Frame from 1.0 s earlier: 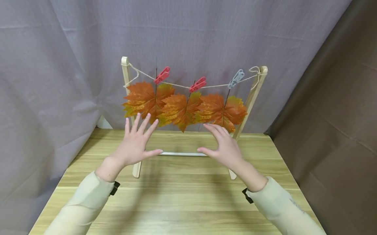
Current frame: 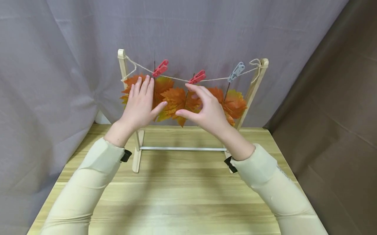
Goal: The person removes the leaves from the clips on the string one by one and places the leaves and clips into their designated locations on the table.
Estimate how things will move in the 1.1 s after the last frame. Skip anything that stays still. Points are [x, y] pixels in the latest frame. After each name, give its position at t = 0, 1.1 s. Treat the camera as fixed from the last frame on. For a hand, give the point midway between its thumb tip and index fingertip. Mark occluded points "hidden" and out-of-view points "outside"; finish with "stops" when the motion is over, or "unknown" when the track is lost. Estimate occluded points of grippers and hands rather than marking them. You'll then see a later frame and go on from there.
orange maple leaf: [157, 93] [152, 105]
left hand: [166, 91] [160, 83]
right hand: [187, 98] [166, 64]

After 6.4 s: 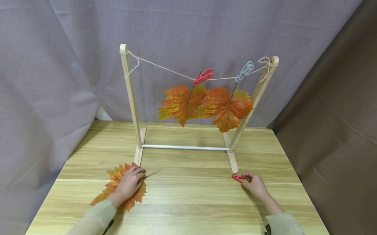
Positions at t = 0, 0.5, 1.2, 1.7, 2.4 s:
left hand: [153, 177] [154, 172] [158, 145] [164, 124] [181, 96]
right hand: [248, 179] [248, 166] [247, 133] [243, 111] [226, 83]

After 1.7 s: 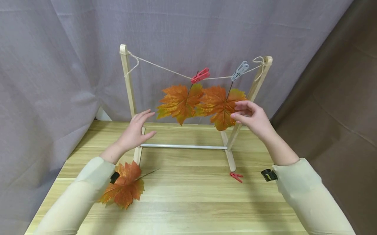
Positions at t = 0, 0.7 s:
left hand: [162, 122] [179, 95]
right hand: [239, 110] [223, 82]

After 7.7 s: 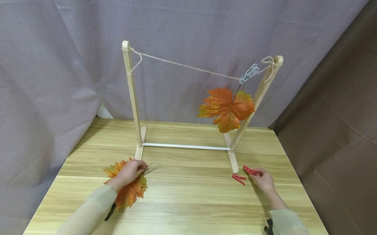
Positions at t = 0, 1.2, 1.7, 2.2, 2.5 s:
orange maple leaf: [127, 185] [134, 190] stops
left hand: [152, 168] [169, 144] [186, 122] [205, 105] [215, 95]
right hand: [258, 173] [268, 144] [276, 109] [273, 80] [264, 69]

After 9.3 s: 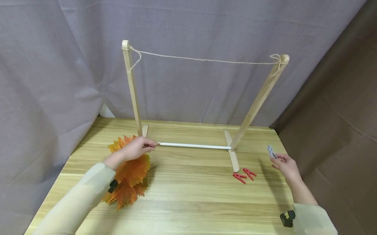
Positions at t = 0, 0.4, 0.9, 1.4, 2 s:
orange maple leaf: [131, 164] [122, 175] [125, 183] stops
light blue clothespin: [272, 153] [267, 159] [261, 166] [259, 171] [258, 173]
left hand: [163, 147] [153, 156] [148, 163] [147, 166] [145, 164]
right hand: [277, 156] [273, 162] [268, 170] [266, 174] [267, 175]

